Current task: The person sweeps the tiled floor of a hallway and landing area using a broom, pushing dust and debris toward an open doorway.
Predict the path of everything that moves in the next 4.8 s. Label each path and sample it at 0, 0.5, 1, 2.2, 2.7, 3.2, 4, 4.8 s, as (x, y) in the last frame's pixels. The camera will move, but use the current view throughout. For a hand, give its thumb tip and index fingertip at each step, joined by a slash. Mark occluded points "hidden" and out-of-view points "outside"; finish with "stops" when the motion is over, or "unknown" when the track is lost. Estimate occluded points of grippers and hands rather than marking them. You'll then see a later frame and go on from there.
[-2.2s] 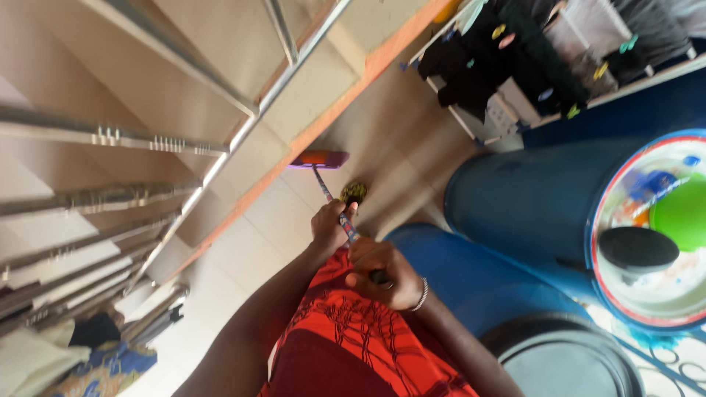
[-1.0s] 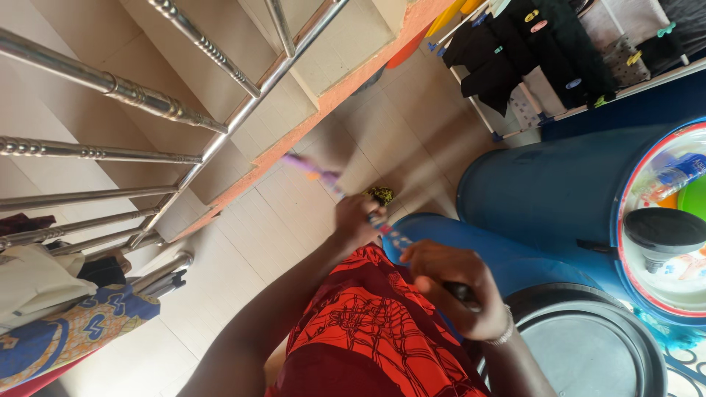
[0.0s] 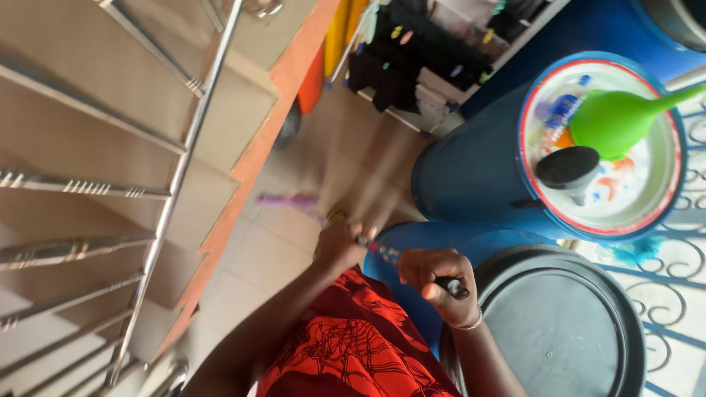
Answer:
purple broom with blue patterned handle: (322, 219) (386, 145) (397, 136) (381, 239) (332, 296) outside outside outside
left hand: (372, 234)/(356, 238) (387, 187)/(383, 178) (400, 207)/(378, 202) (346, 270)/(341, 257) (295, 319)/(295, 302) outside outside outside
right hand: (428, 294)/(437, 296) (381, 186)/(396, 203) (422, 145)/(420, 173) (328, 288)/(331, 320) (284, 375)/(283, 396) outside outside outside

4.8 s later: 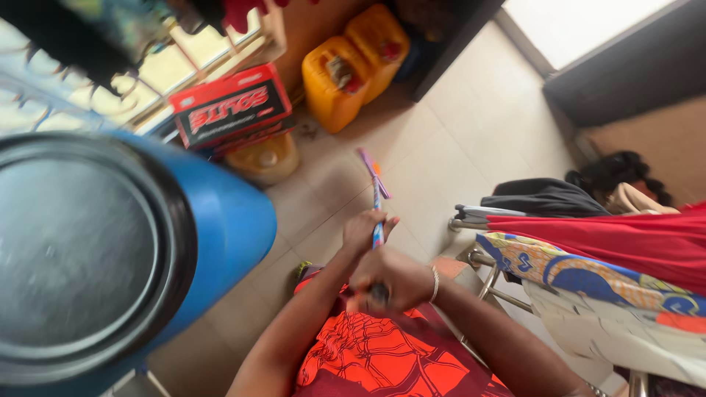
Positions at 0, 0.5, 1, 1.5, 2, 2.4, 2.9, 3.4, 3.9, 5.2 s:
purple broom with blue patterned handle: (377, 204) (362, 189) (358, 278) (368, 301) (420, 233) (446, 288) (491, 256) (523, 199) (546, 154) (428, 156)
left hand: (397, 219)/(382, 227) (376, 229)/(361, 228) (341, 339)/(341, 329) (349, 338)/(353, 336) (392, 265)/(391, 260) (408, 326)/(409, 324) (459, 286)/(457, 279) (477, 235)/(478, 233) (497, 212)/(495, 211) (451, 166)/(440, 177)
right hand: (352, 310)/(382, 293) (326, 269)/(359, 272) (327, 364)/(344, 382) (373, 374)/outside (398, 298)/(405, 317) (461, 384)/outside (506, 336)/(514, 354) (562, 256)/(570, 273) (623, 178)/(622, 191) (535, 123)/(551, 127)

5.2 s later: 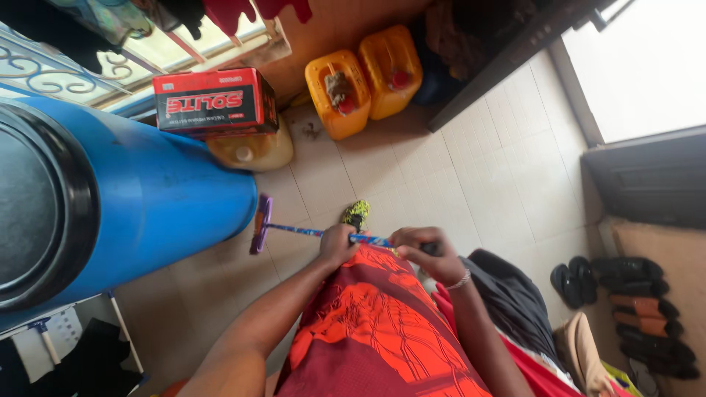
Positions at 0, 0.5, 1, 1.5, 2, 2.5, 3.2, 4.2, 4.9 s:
purple broom with blue patterned handle: (314, 233) (358, 173) (309, 171) (282, 140) (286, 103) (298, 136) (300, 119) (293, 102) (308, 154)
left hand: (365, 240)/(350, 246) (410, 204)/(389, 207) (379, 200)/(360, 206) (357, 147)/(343, 159) (342, 108)/(341, 115) (353, 161)/(347, 167) (345, 151)/(343, 152) (344, 131)/(337, 131) (355, 194)/(347, 196)
right hand: (397, 254)/(419, 262) (395, 215)/(413, 221) (376, 216)/(401, 220) (353, 137)/(377, 153) (324, 82)/(332, 97) (331, 134)/(346, 151) (343, 102)/(347, 116) (335, 106)/(343, 114) (348, 192)/(367, 212)

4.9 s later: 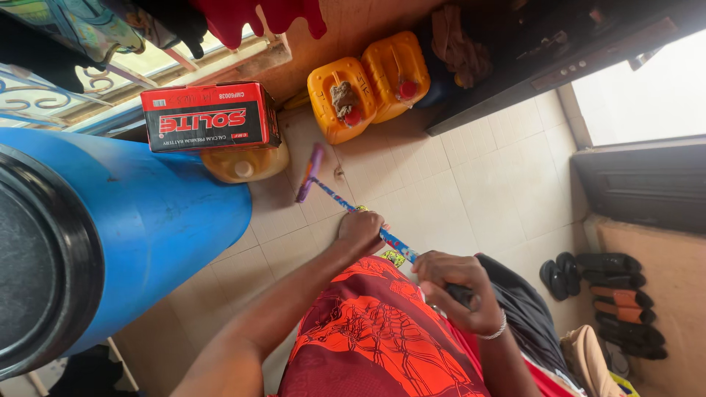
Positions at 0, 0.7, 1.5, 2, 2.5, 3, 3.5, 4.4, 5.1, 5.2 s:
purple broom with blue patterned handle: (346, 205) (417, 205) (424, 209) (360, 218) (423, 207) (357, 224) (528, 193) (554, 185) (537, 134) (517, 122)
left hand: (385, 233)/(375, 234) (451, 232)/(438, 234) (444, 240)/(423, 243) (385, 240)/(370, 247) (443, 247)/(421, 250) (384, 234)/(369, 243) (523, 221)/(505, 223) (536, 217)/(520, 218) (535, 195)/(511, 191) (520, 179)/(497, 177)
right hand: (425, 282)/(444, 301) (495, 284)/(506, 304) (448, 311)/(479, 319) (407, 293)/(435, 296) (456, 363)/(491, 352) (434, 268)/(442, 268) (595, 259)/(609, 260) (637, 242)/(647, 246) (691, 188)/(686, 214) (659, 174)/(655, 198)

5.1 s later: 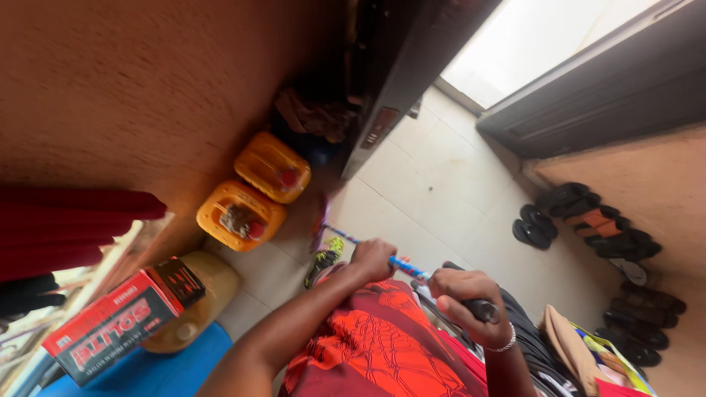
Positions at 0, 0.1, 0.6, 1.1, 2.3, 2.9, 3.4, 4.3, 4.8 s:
purple broom with blue patterned handle: (353, 239) (331, 238) (341, 218) (396, 230) (468, 117) (479, 38) outside (562, 42) (544, 91)
left hand: (405, 259)/(387, 263) (386, 253)/(369, 258) (374, 241)/(367, 241) (412, 260)/(403, 259) (484, 137)/(471, 143) (478, 85)/(468, 89) (496, 42)/(498, 45) (527, 110)/(517, 108) (502, 147)/(493, 141)
right hand: (439, 298)/(457, 310) (413, 293)/(430, 303) (388, 266)/(397, 280) (438, 301)/(458, 310) (578, 98)/(593, 115) (546, 12)/(564, 19) outside (664, 61)/(673, 74) (597, 100)/(608, 106)

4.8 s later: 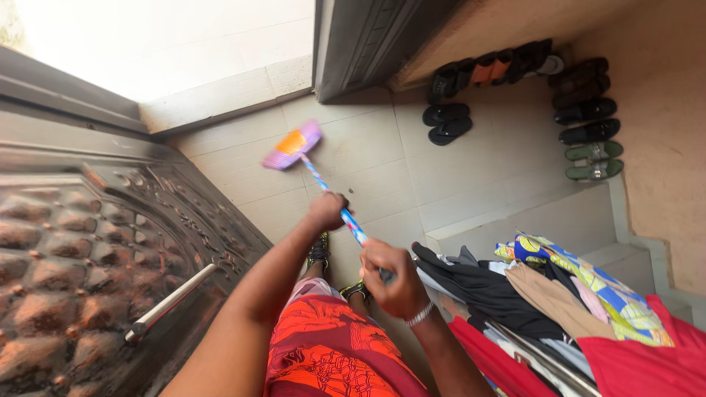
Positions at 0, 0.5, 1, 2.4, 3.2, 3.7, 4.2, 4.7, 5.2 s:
purple broom with blue patterned handle: (324, 186) (378, 173) (372, 206) (406, 211) (432, 243) (447, 274) (552, 230) (607, 170) (566, 146)
left hand: (351, 216)/(340, 213) (393, 210)/(386, 207) (377, 251)/(379, 245) (310, 256)/(307, 246) (305, 257)/(300, 250) (308, 246)/(303, 239) (351, 224)/(346, 220) (419, 155)/(414, 154) (460, 132)/(453, 131)
right hand: (365, 271)/(380, 270) (425, 314)/(419, 299) (397, 322)/(397, 292) (406, 318)/(414, 290) (434, 366)/(443, 333) outside/(463, 371) (525, 327)/(509, 320) (568, 227)/(561, 234) (535, 202)/(531, 202)

